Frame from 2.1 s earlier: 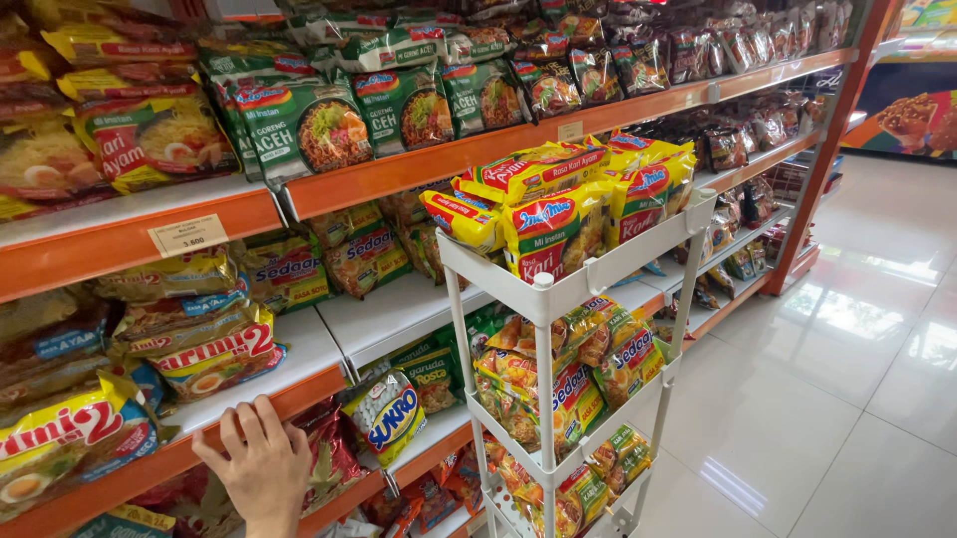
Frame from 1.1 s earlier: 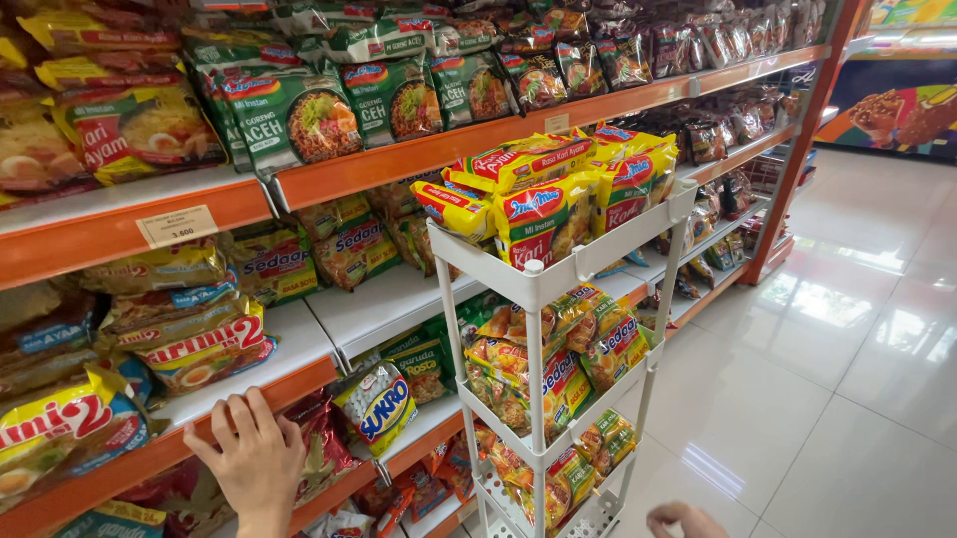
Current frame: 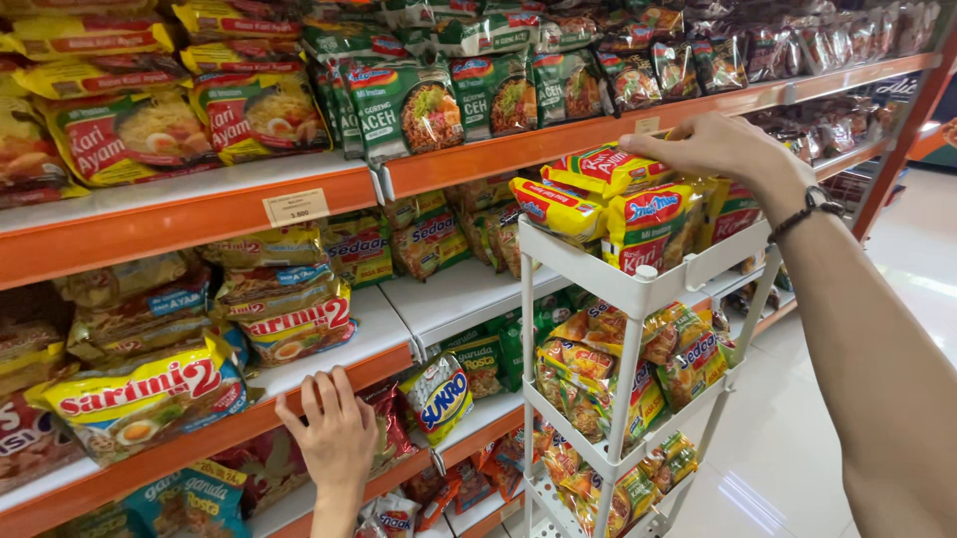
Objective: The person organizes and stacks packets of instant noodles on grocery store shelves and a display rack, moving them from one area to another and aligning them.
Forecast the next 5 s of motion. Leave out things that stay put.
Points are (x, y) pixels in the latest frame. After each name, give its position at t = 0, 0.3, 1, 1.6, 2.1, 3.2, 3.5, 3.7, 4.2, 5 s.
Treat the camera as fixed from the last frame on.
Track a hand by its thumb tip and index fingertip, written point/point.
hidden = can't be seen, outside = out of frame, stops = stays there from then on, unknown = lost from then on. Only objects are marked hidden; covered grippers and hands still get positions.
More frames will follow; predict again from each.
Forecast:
yellow Indomie Kari Ayam noodle packet: (616, 167) (618, 169) (616, 164) (633, 83) (514, 169) (225, 150) (125, 115) (126, 111) (159, 129) (123, 132)
left hand: (353, 400)/(334, 371) (355, 402)/(335, 371) (535, 270)/(540, 251) (606, 153)/(556, 89) (487, 245)/(413, 165) (138, 193)/(99, 158) (58, 153)/(13, 118) (66, 140)/(30, 117) (106, 147)/(77, 140) (95, 138)/(62, 102)
right hand: (617, 139)/(666, 175) (625, 145)/(666, 148) (657, 139)/(667, 125) (700, 91)/(731, 48) (578, 193)/(583, 137) (281, 160)/(274, 118) (179, 122)/(165, 81) (177, 123)/(176, 88) (223, 147)/(228, 134) (211, 136)/(210, 132)

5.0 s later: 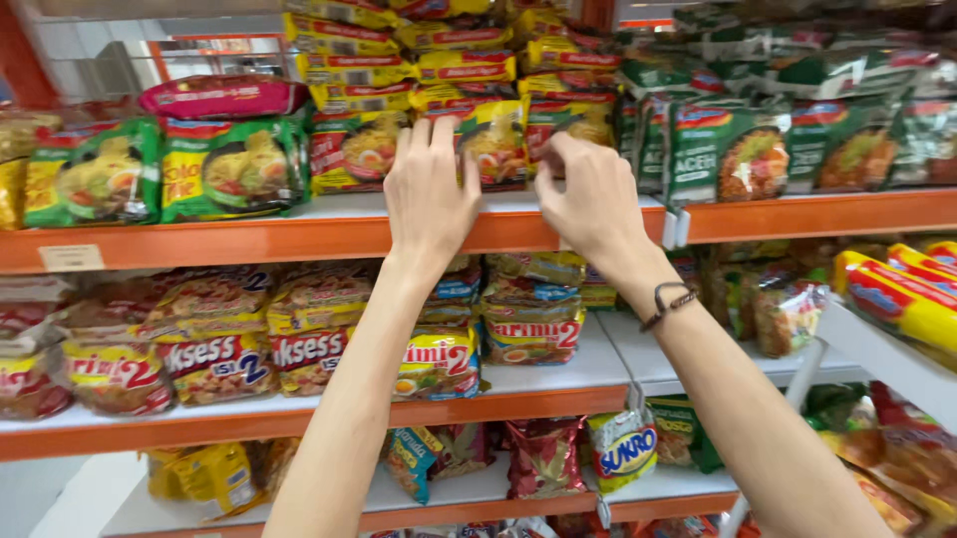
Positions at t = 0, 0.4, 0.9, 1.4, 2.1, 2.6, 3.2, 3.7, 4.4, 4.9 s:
yellow Indomie Kari Ayam noodle packet: outside outside outside outside outside outside outside outside (688, 228) (425, 198)
left hand: (466, 158)/(456, 128) (665, 274)/(657, 285) (808, 346)/(801, 351) outside outside outside outside outside (587, 233)/(569, 236) (334, 210)/(320, 232)
right hand: (544, 166)/(541, 160) (696, 286)/(690, 285) (929, 429)/(905, 419) outside outside outside outside outside (758, 251)/(747, 192) (478, 214)/(480, 171)

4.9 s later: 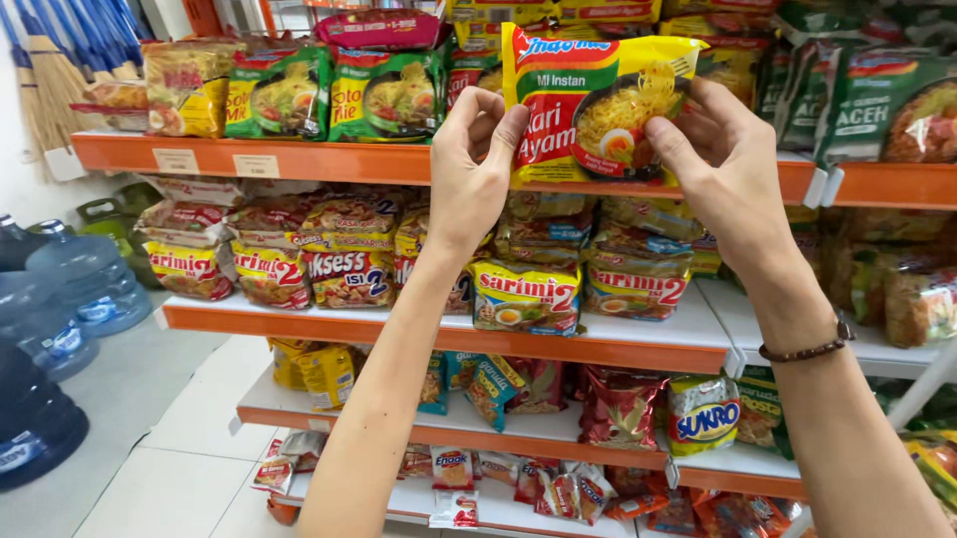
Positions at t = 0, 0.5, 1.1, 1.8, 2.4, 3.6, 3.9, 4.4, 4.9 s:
yellow Indomie Kari Ayam noodle packet: (598, 108) (540, 81) (497, 92) (504, 99) stops
left hand: (521, 111)/(503, 132) (477, 72)/(463, 95) (444, 88)/(445, 112) (542, 116)/(527, 132) (750, 183)/(740, 174) (733, 200)/(737, 174) (733, 202)/(736, 176) (752, 187)/(731, 184) (730, 179)/(714, 180)
right hand: (648, 124)/(652, 86) (575, 93)/(586, 75) (529, 99)/(541, 106) (624, 184)/(622, 150) outside outside outside outside outside

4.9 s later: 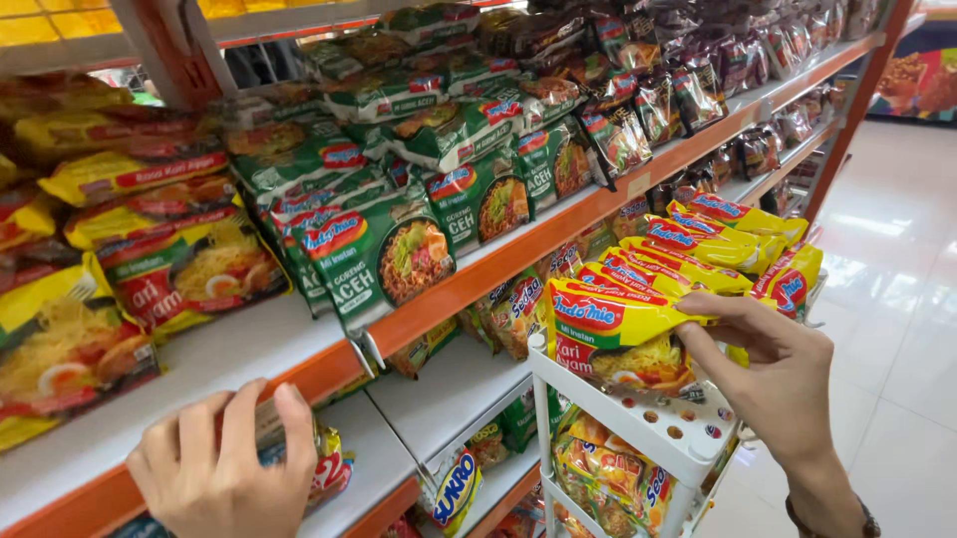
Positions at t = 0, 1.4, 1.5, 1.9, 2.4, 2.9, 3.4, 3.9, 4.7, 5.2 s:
yellow Indomie Kari Ayam noodle packet: (625, 336) (589, 341) (579, 337) (560, 324) (455, 310) (114, 314) (173, 297) (180, 303) (158, 316) (158, 316)
yellow Indomie Kari Ayam noodle packet: (636, 288) (636, 288) (636, 288) (636, 288) (636, 288) (636, 288) (636, 288) (636, 288) (636, 288) (610, 353)
left hand: (273, 385)/(260, 390) (502, 370)/(499, 334) (490, 355)/(488, 326) (465, 327)/(470, 323) (359, 329)/(363, 323) outside (81, 322)/(97, 316) (99, 338)/(96, 338) (519, 357)/(522, 339) (553, 344)/(550, 321)
right hand: (685, 332)/(688, 306) (651, 293)/(645, 272) (643, 288)/(635, 262) (630, 277)/(627, 233) (529, 246)/(508, 208) (208, 224)/(178, 214) (248, 223)/(253, 223) (248, 233)/(249, 223) (635, 362)/(652, 325) (647, 399)/(668, 361)

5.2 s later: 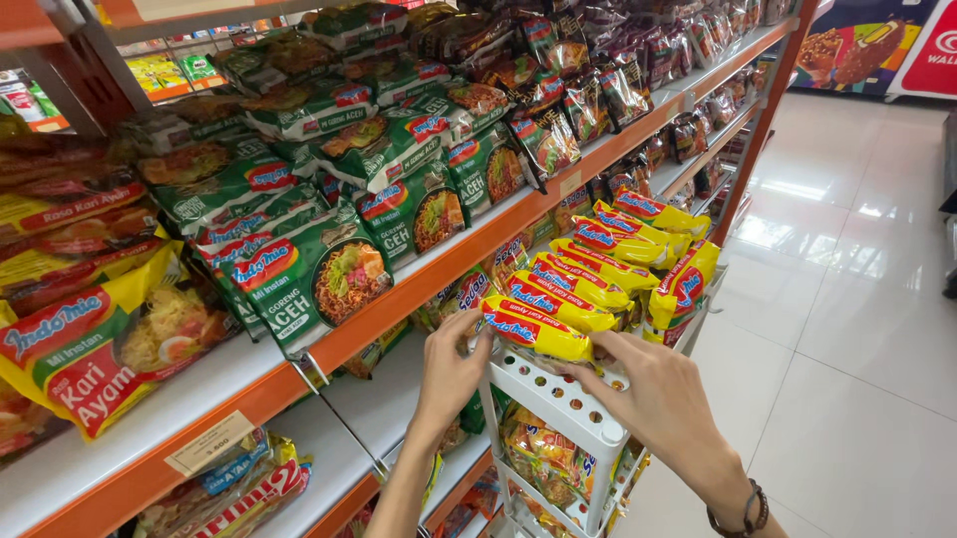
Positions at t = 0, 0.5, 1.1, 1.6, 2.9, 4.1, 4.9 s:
yellow Indomie Kari Ayam noodle packet: (538, 335) (540, 331) (431, 411) (373, 434) outside outside outside
left hand: (492, 329)/(489, 307) (467, 340)/(473, 307) (404, 457)/(387, 410) (330, 498)/(305, 461) outside (278, 438)/(282, 431) (490, 330)/(483, 356)
right hand: (569, 372)/(588, 338) (582, 360)/(596, 335) (482, 434)/(480, 372) (423, 421)/(426, 365) (3, 393)/(23, 366) (354, 421)/(360, 426) (587, 351)/(590, 356)

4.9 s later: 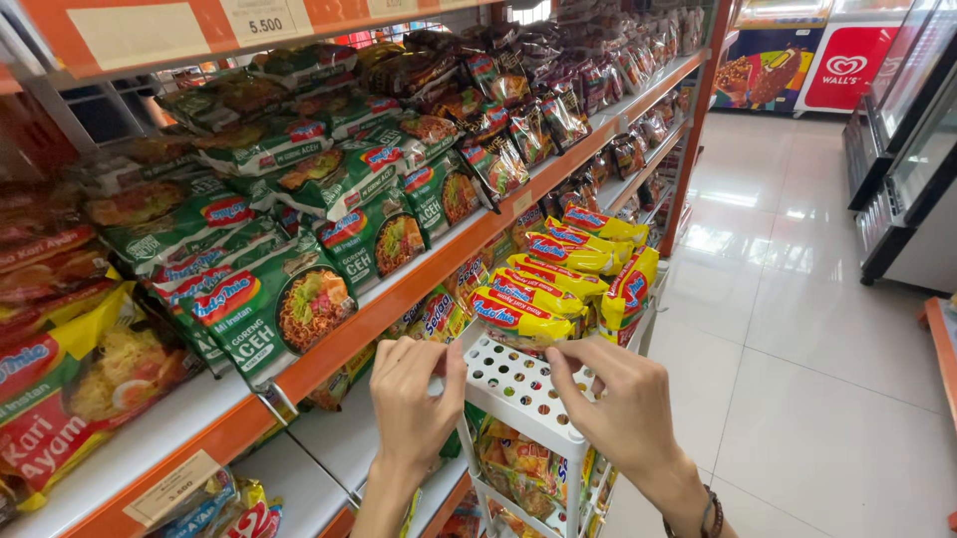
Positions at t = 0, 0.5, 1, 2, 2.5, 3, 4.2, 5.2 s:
yellow Indomie Kari Ayam noodle packet: (522, 320) (520, 323) (522, 333) (507, 347) (371, 380) (66, 463) outside outside
left hand: (458, 344)/(453, 371) (485, 322)/(477, 295) (453, 324)/(458, 295) (428, 337)/(433, 311) (276, 423)/(256, 374) outside outside outside
right hand: (550, 355)/(554, 360) (546, 354)/(568, 329) (562, 326)/(567, 322) (575, 316)/(569, 316) (438, 324)/(455, 338) (163, 360)/(162, 356) outside outside

